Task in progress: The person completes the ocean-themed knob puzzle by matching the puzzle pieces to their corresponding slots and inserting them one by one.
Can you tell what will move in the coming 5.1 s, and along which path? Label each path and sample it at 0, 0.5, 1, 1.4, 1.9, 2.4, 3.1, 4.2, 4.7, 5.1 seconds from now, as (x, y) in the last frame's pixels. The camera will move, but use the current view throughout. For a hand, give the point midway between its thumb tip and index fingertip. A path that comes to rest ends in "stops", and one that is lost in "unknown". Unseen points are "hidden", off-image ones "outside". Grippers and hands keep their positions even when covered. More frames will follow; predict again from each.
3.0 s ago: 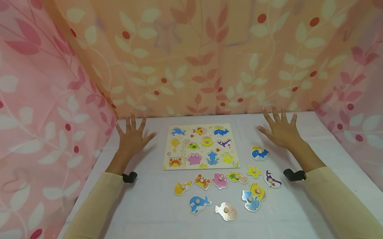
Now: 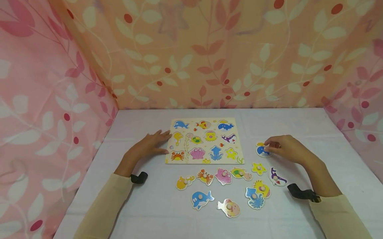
dark blue whale puzzle piece: (263, 149) (264, 150) (264, 149) (263, 150) (264, 150) (264, 150) (262, 147) (251, 133) (250, 133) (248, 131)
right hand: (264, 150) (265, 150) (264, 151) (265, 151) (266, 150) (266, 151) (266, 149) (252, 135) stops

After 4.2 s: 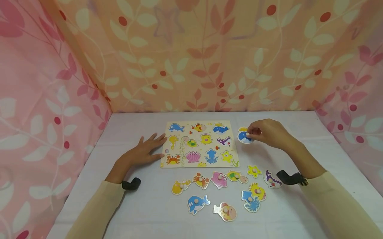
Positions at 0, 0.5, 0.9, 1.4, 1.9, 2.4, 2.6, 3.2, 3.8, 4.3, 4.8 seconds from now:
dark blue whale puzzle piece: (246, 136) (245, 135) (243, 134) (239, 133) (230, 129) (222, 128) stops
right hand: (247, 137) (247, 137) (245, 136) (241, 133) (232, 130) (224, 128) (223, 128) (221, 129) (220, 129) (228, 130) (237, 141)

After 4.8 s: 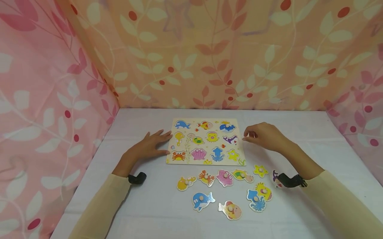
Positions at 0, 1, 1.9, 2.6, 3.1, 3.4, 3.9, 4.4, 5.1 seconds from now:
yellow starfish puzzle piece: (260, 171) (260, 171) (260, 170) (260, 170) (259, 169) (258, 170) (256, 166) (244, 157) (233, 155)
right hand: (244, 140) (259, 165) (262, 175) (262, 173) (261, 172) (260, 171) (258, 169) (247, 159) (232, 156)

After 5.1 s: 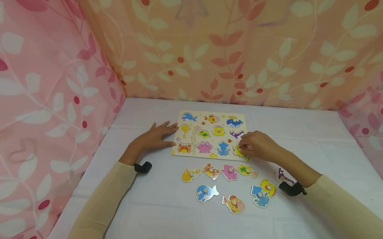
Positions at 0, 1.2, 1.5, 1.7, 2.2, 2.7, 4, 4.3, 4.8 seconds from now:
right hand: (238, 152) (239, 152) (247, 154) (252, 156) (261, 163) (265, 163) (282, 179) stops

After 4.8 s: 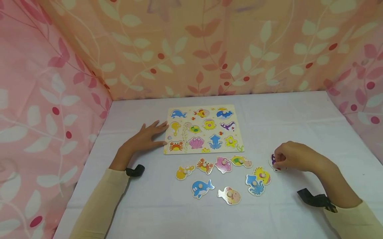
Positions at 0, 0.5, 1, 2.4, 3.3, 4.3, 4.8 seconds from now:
purple shark puzzle piece: (277, 161) (268, 155) (259, 141) (228, 127) stops
right hand: (274, 169) (270, 160) (260, 146) (233, 128) (230, 129) (229, 130) (233, 130)

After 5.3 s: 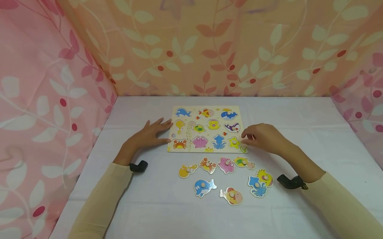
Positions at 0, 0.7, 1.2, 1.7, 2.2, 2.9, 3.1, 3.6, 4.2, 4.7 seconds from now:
green turtle puzzle piece: (244, 163) (243, 162) (243, 162) (243, 162) (244, 160) (245, 160) (244, 160) (242, 158) (229, 144) (216, 138)
right hand: (242, 142) (244, 167) (243, 167) (243, 166) (244, 163) (243, 163) (243, 163) (242, 159) (230, 148) (217, 140)

